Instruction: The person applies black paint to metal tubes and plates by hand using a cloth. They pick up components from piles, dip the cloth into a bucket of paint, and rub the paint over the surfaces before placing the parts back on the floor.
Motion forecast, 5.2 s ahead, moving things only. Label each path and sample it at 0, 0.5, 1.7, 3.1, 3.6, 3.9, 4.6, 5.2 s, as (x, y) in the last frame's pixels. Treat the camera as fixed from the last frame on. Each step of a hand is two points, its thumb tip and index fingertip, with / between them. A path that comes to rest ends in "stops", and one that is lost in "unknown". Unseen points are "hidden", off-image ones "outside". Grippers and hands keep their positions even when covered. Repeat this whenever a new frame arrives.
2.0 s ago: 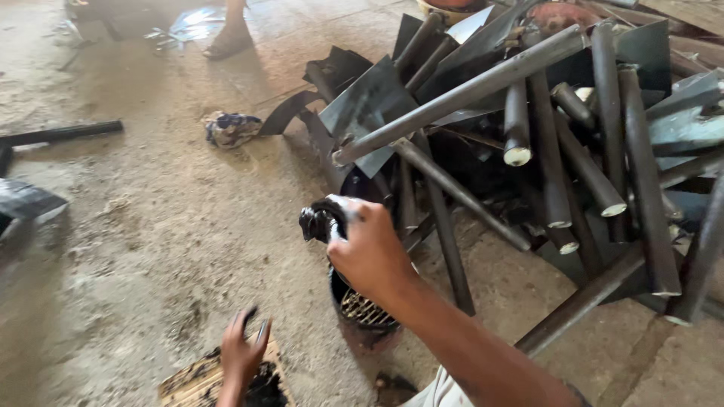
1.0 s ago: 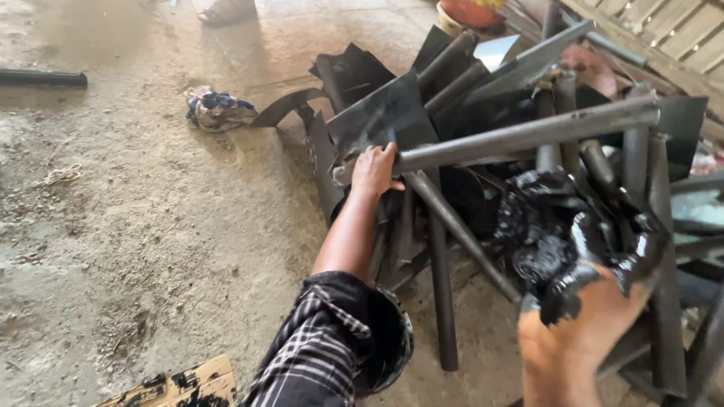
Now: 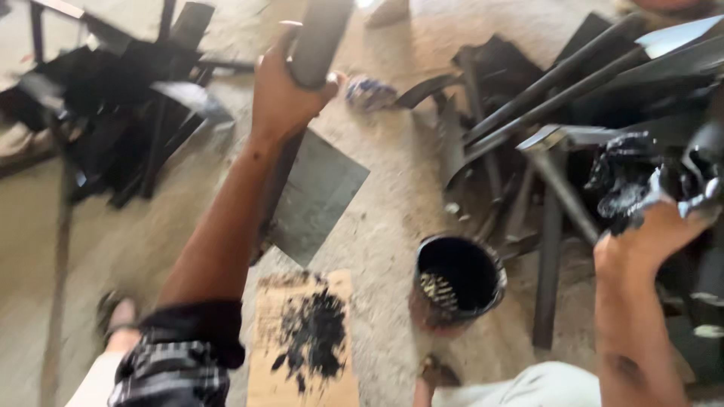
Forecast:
black paint-soaked cloth: (624, 181) (555, 207) hidden (485, 246) (482, 248) (485, 249) (476, 237) (472, 257)
metal hoe with tube handle and flat blade: (296, 158) (181, 329) (253, 215) outside (44, 350) (101, 338) (117, 329) (32, 403)
left hand: (333, 85)/(300, 44) (245, 254)/(216, 247) (280, 274)/(249, 259) (269, 283)/(236, 272) (283, 246)/(252, 232) (283, 251)/(250, 233) (255, 249)/(227, 240) (179, 260)/(158, 247)
right hand: (709, 182)/(673, 149) (572, 184)/(555, 176) (441, 258)/(440, 264) (490, 255)/(474, 245) (490, 257)/(476, 248) (489, 259)/(485, 245) (478, 252)/(469, 233) (480, 265)/(468, 238)

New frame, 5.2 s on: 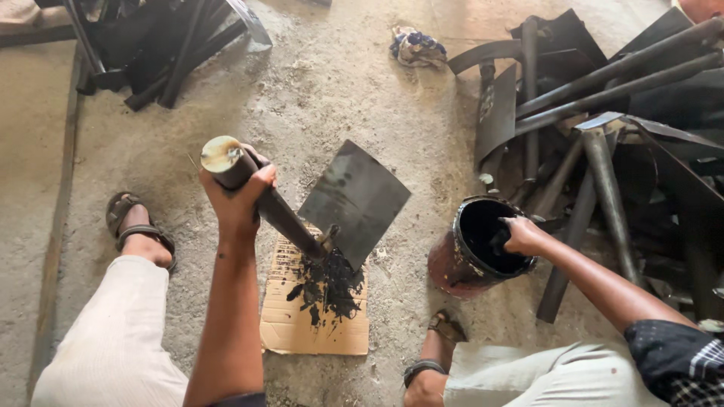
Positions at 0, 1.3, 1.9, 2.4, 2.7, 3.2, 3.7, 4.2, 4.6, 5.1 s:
black paint-soaked cloth: (500, 236) (377, 185) (374, 203) (342, 200) (348, 161) (314, 198) (354, 123) (380, 153) (377, 164) (346, 247)
metal hoe with tube handle and flat blade: (300, 226) (304, 196) (313, 179) (292, 178) (278, 176) (280, 177) (285, 188) (279, 186) (281, 210) (290, 206)
left hand: (271, 166)/(250, 148) (308, 193)/(286, 180) (341, 206)/(308, 177) (299, 188)/(275, 170) (280, 188)/(230, 167) (284, 193)/(243, 175) (274, 189)/(219, 178) (262, 166)/(227, 150) (253, 178)/(226, 163) (268, 182)/(230, 172)
right hand: (507, 245)/(499, 218) (385, 185)/(381, 178) (360, 236)/(357, 230) (330, 227)/(326, 220) (347, 186)/(344, 171) (319, 210)/(312, 202) (364, 144)/(360, 136) (384, 170)/(389, 172) (394, 174)/(385, 172) (347, 259)/(350, 261)

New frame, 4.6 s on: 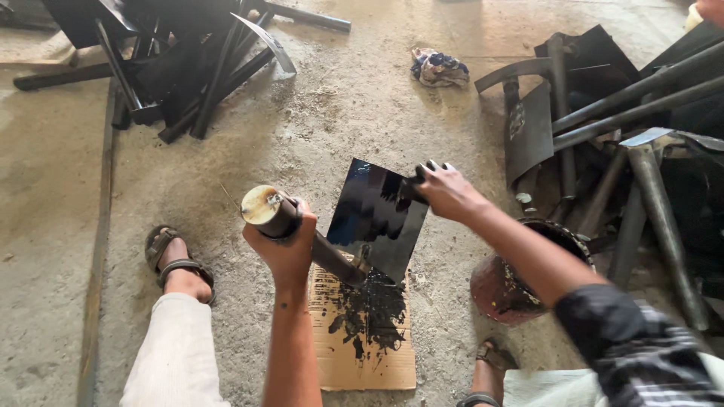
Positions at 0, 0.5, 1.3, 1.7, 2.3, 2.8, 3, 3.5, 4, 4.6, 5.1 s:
black paint-soaked cloth: (416, 183) (383, 269) (374, 247) (367, 245) (400, 241) (364, 255) (366, 257) (358, 254) (358, 256) (387, 259) (387, 256)
metal hoe with tube handle and flat blade: (336, 240) (345, 234) (325, 228) (318, 222) (325, 246) (335, 251) (335, 252) (332, 248) (326, 249) (347, 207) (375, 214)
left hand: (308, 208)/(280, 195) (323, 211)/(284, 203) (285, 211)/(249, 206) (276, 196)/(231, 193) (278, 215)/(230, 217) (290, 257)/(265, 252) (284, 254)/(261, 251) (265, 258)/(244, 256) (280, 259)/(258, 257) (355, 248)/(354, 217) (411, 112)/(383, 90)
right hand: (435, 193)/(425, 191) (385, 281)/(388, 282) (376, 262)/(367, 253) (372, 262)/(361, 252) (399, 249)/(396, 235) (354, 256)/(360, 248) (361, 256)/(366, 250) (358, 265)/(356, 257) (360, 270)/(356, 264) (392, 268)/(392, 264) (395, 264)/(393, 251)

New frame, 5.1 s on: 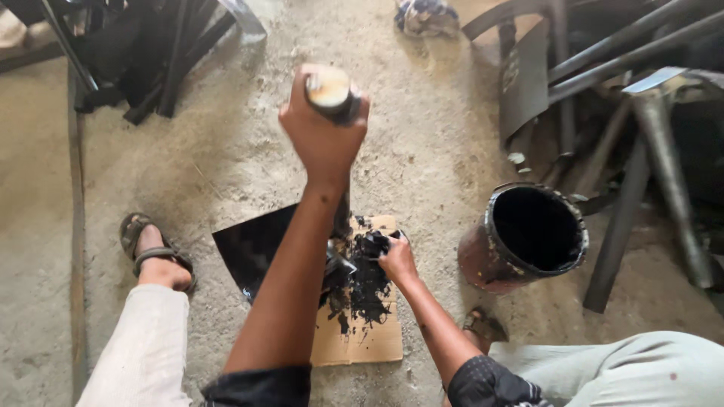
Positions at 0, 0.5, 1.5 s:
black paint-soaked cloth: (374, 244) (344, 235) (365, 222)
metal hoe with tube handle and flat blade: (334, 220) (319, 186) (289, 208)
left hand: (365, 95)/(327, 70) (324, 50)/(297, 47) (253, 163)/(206, 155)
right hand: (384, 253)/(381, 239) (343, 244)/(341, 240) (365, 226)/(366, 218)

